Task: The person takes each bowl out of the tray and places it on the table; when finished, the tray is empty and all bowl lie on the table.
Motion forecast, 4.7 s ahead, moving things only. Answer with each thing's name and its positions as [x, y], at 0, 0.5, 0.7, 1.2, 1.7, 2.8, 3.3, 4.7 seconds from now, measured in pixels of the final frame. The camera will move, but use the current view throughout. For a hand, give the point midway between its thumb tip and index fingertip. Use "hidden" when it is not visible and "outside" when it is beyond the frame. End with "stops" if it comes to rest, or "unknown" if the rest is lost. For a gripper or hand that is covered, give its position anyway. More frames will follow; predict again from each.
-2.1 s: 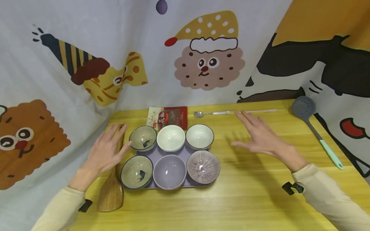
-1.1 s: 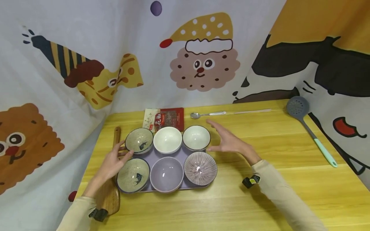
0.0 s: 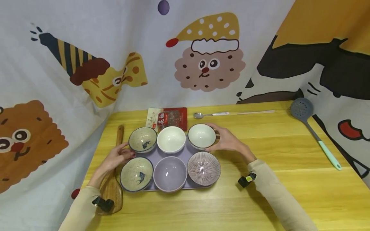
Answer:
white bowl with dark rim: [202, 137] [225, 129] [238, 128] [268, 126] [285, 125] [289, 119] stops
beige bowl with fish design: [143, 140] [150, 140] [153, 140] stops
left hand: [132, 148] [137, 147] stops
right hand: [206, 137] [229, 131] [242, 130] [272, 129] [292, 128] [297, 121] [299, 117] [261, 125]

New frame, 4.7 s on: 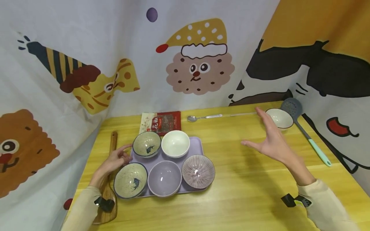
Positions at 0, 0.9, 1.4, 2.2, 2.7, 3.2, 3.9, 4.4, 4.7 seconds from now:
pink striped bowl: [198, 172] [198, 172] [198, 172] [199, 171] [202, 166] [216, 158] [246, 149] [268, 146] [282, 146]
right hand: [251, 125] [212, 159] [204, 172] [203, 173] [206, 168] [220, 160] [250, 152] [272, 149] [285, 148]

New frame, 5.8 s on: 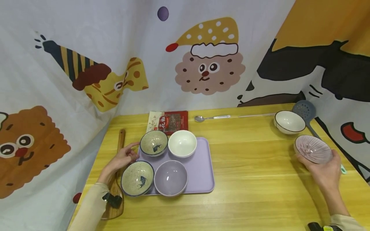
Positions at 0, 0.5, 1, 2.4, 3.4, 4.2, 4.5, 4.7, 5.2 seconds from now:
plain white bowl: [183, 144] [183, 144] [183, 144] [183, 144] [182, 144] [199, 131] [211, 126] [220, 123] [243, 120]
right hand: [320, 153] [323, 144] [296, 128] [198, 131] [184, 143] [201, 132] [214, 127] [224, 124] [246, 120]

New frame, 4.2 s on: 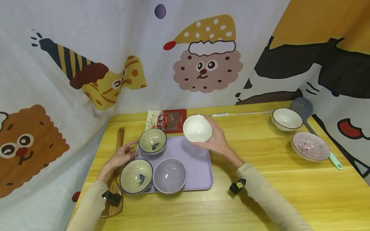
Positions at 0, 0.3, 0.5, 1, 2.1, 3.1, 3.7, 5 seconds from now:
plain white bowl: [198, 129] [209, 124] [219, 121] [241, 118] [256, 121] stops
right hand: [200, 130] [212, 124] [222, 122] [244, 118] [260, 121] [250, 117] [221, 125] [174, 175]

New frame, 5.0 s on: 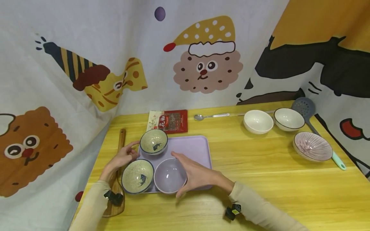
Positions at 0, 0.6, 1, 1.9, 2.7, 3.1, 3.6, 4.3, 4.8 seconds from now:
purple bowl: [171, 176] [172, 177] [183, 168] [225, 150] [261, 149] [273, 150] [276, 148] stops
right hand: [175, 175] [175, 176] [185, 168] [228, 152] [265, 150] [278, 150] [282, 149] [275, 133] [245, 116]

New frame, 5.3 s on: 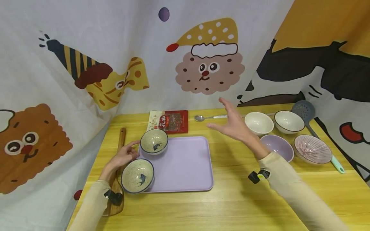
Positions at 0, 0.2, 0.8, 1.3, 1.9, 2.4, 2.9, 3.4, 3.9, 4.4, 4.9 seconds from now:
beige bowl with fish design: [154, 142] [154, 142] [154, 142] [154, 142] [154, 141] [153, 139] [160, 128] [179, 120] [198, 116] [216, 115] [224, 120]
right hand: [215, 111] [201, 111] [169, 121] [157, 135] [156, 141] [155, 138] [163, 128] [181, 120] [201, 116] [219, 116] [227, 119]

